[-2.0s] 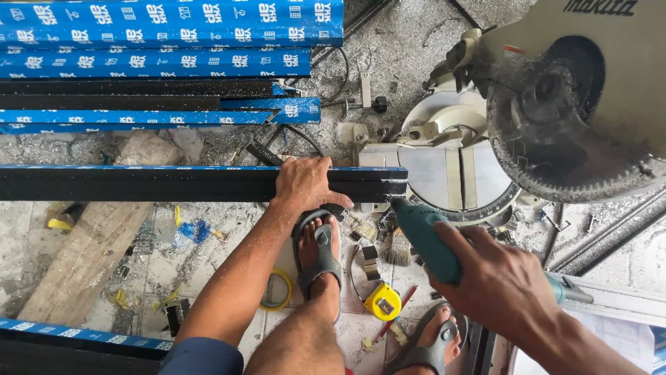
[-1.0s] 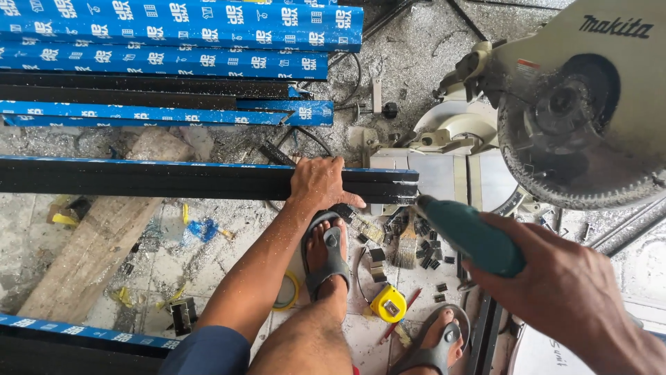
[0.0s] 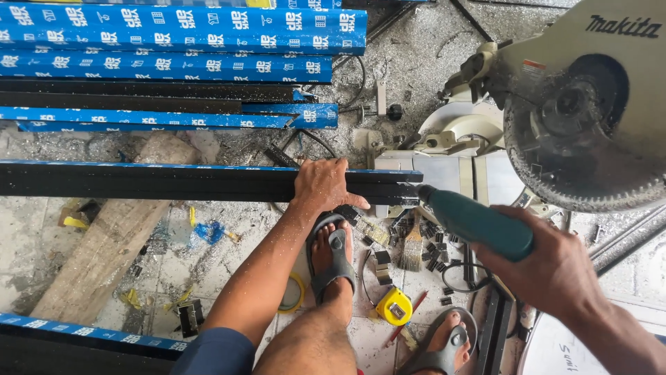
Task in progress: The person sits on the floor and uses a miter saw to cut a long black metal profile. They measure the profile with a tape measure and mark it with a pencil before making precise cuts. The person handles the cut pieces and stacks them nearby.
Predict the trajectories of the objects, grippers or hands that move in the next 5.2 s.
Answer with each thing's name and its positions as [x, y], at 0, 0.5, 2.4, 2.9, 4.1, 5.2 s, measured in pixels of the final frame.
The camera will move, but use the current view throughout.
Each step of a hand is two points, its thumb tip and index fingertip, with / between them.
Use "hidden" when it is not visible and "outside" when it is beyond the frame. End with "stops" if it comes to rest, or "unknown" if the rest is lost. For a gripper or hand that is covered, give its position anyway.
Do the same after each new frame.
long black metal profile: [211, 183] [225, 184] [229, 218] [287, 202] stops
yellow tape measure: [394, 307] [394, 307] [394, 307] [394, 307] [419, 292] [366, 240]
red pencil: [407, 317] [407, 317] [407, 317] [407, 317] [427, 307] [508, 208]
left hand: [369, 206]/[339, 166] [371, 206]/[340, 176] [331, 229]/[325, 187] [387, 241]/[386, 221] [428, 280]/[412, 270] [388, 210]/[373, 195]
right hand: [479, 256]/[493, 208] [480, 269]/[490, 213] outside [420, 305]/[412, 296] [411, 317]/[427, 288] [463, 203]/[463, 199]

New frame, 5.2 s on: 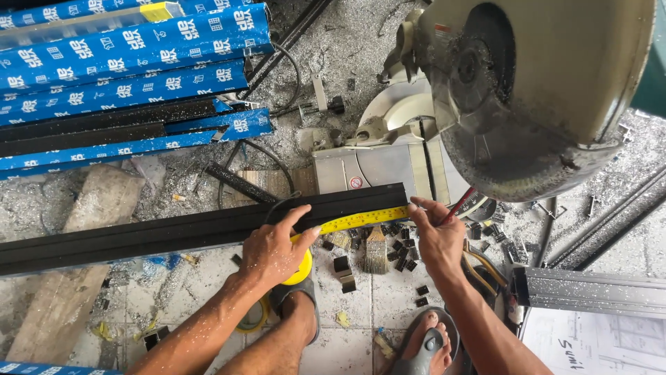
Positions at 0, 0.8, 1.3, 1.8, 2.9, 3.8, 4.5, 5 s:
long black metal profile: [204, 229] [198, 230] [196, 231] [197, 231] [198, 231] [206, 234] [219, 202] [206, 194]
yellow tape measure: [296, 265] [292, 260] [293, 262] [294, 263] [293, 263] [385, 328] [382, 337] [382, 337]
red pencil: [458, 206] [444, 220] [434, 209] [435, 211] [438, 220] [410, 355] [385, 298] [385, 298]
Makita miter saw: [505, 104] [505, 104] [505, 104] [505, 104] [505, 104] [505, 104] [505, 104] [522, 91]
left hand: [313, 229]/[304, 212] [306, 224]/[308, 213] [306, 224]/[309, 214] [307, 226]/[309, 214] [309, 223]/[310, 212] [313, 253]/[298, 194] [337, 205]/[313, 147] [341, 200]/[315, 148]
right hand: [408, 206]/[410, 201] [396, 205]/[384, 207] [392, 212]/[386, 213] [393, 215]/[387, 214] [398, 219]/[392, 214] [381, 334]/[386, 309] outside outside

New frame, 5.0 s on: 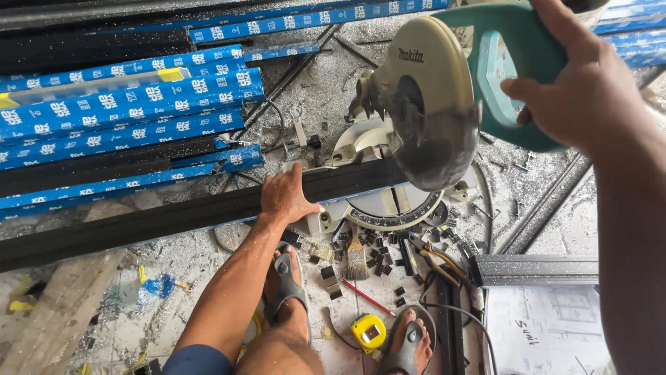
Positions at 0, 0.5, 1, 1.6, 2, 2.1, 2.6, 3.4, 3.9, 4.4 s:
Makita miter saw: [437, 109] [425, 132] [425, 135] [425, 137] stops
right hand: [511, 88]/[537, 1] [498, 164]/[533, 92] [496, 169]/[534, 103] [495, 171]/[533, 105] [494, 172]/[533, 107] [493, 173]/[532, 109] [492, 177]/[531, 115] [490, 182]/[530, 122] stops

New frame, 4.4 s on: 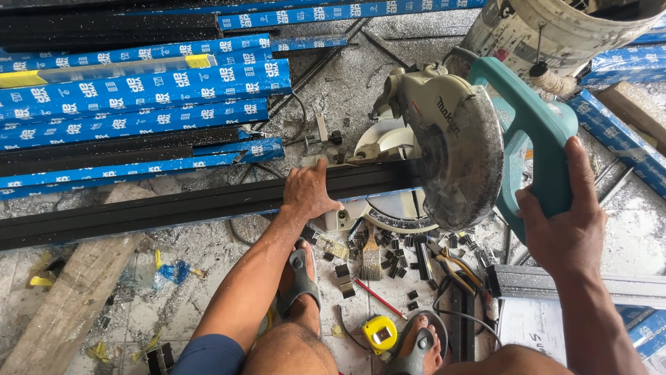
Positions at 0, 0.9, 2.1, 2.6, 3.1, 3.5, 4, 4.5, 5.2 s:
long black metal profile: [215, 203] [216, 204] [214, 203] [214, 204] [213, 204] [213, 207] [226, 211] [233, 213] [232, 216]
Makita miter saw: [455, 146] [457, 143] [456, 143] [453, 146] [453, 146] [463, 127] [465, 117] [463, 124] [461, 121]
left hand: [342, 209]/[324, 168] [342, 210]/[323, 169] [334, 210]/[316, 170] [334, 210]/[317, 169] [334, 210]/[316, 169] [334, 211]/[316, 170] [312, 218]/[296, 182] [311, 222]/[296, 190] [312, 216]/[287, 189]
right hand: [525, 196]/[575, 140] [530, 186]/[581, 124] [530, 189]/[580, 129] [525, 194]/[575, 140] [523, 196]/[574, 142] [546, 130]/[625, 40] [559, 56]/[583, 55] [585, 52]/[613, 99] [453, 267]/[455, 271]

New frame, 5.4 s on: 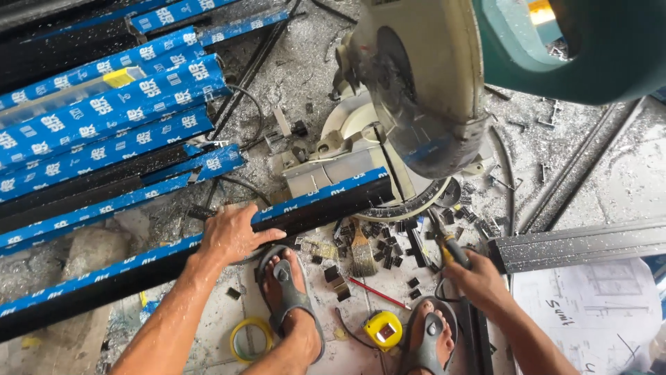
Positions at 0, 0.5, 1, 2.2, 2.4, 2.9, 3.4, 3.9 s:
long black metal profile: [198, 252] [215, 265] [216, 263] [220, 268] [223, 281] [212, 268] [218, 273] [218, 270]
yellow and black pliers: [448, 246] [428, 244] [436, 252] [449, 256] [447, 243] [460, 257] [425, 248] [427, 257]
left hand: [281, 233]/[254, 209] [301, 249]/[270, 230] [300, 249]/[283, 218] [304, 262]/[309, 217] [301, 257]/[326, 223] [301, 253]/[301, 211] [308, 257]/[318, 219] [299, 261]/[304, 220]
right hand: [446, 266]/[446, 263] [421, 268]/[420, 266] [432, 277]/[438, 282] [436, 276]/[443, 285] [434, 263]/[438, 270] [444, 274]/[444, 282] [417, 271]/[427, 279] [422, 278]/[437, 291]

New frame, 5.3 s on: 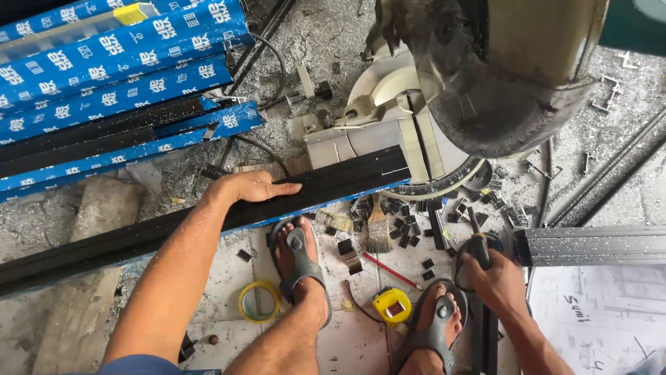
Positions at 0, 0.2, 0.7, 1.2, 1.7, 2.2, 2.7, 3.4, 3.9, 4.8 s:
long black metal profile: [206, 222] [205, 226] [206, 217] [215, 212] [222, 209] [223, 210] [224, 211] [227, 212] [232, 213] [226, 212]
red pencil: [392, 272] [392, 272] [392, 272] [392, 272] [392, 272] [392, 272] [392, 272] [392, 272] [387, 267] [476, 225]
short metal profile offcut: [350, 256] [350, 256] [357, 253] [418, 162] [397, 160] stops
left hand: [302, 192]/[261, 187] [301, 192]/[260, 189] [345, 209]/[331, 158] [397, 201]/[393, 139] [411, 181]/[400, 128] [408, 178]/[389, 129] [409, 178]/[390, 125] [403, 182]/[393, 134] [400, 183]/[391, 140] [401, 183]/[390, 141]
right hand: [469, 256]/[475, 269] [438, 263]/[457, 234] [364, 268]/[346, 237] [420, 186]/[414, 136] [414, 130]/[407, 159] [416, 161]/[411, 160] [420, 167]/[415, 167] [433, 170]/[429, 171] [404, 272]/[400, 261] [454, 213]/[457, 230]

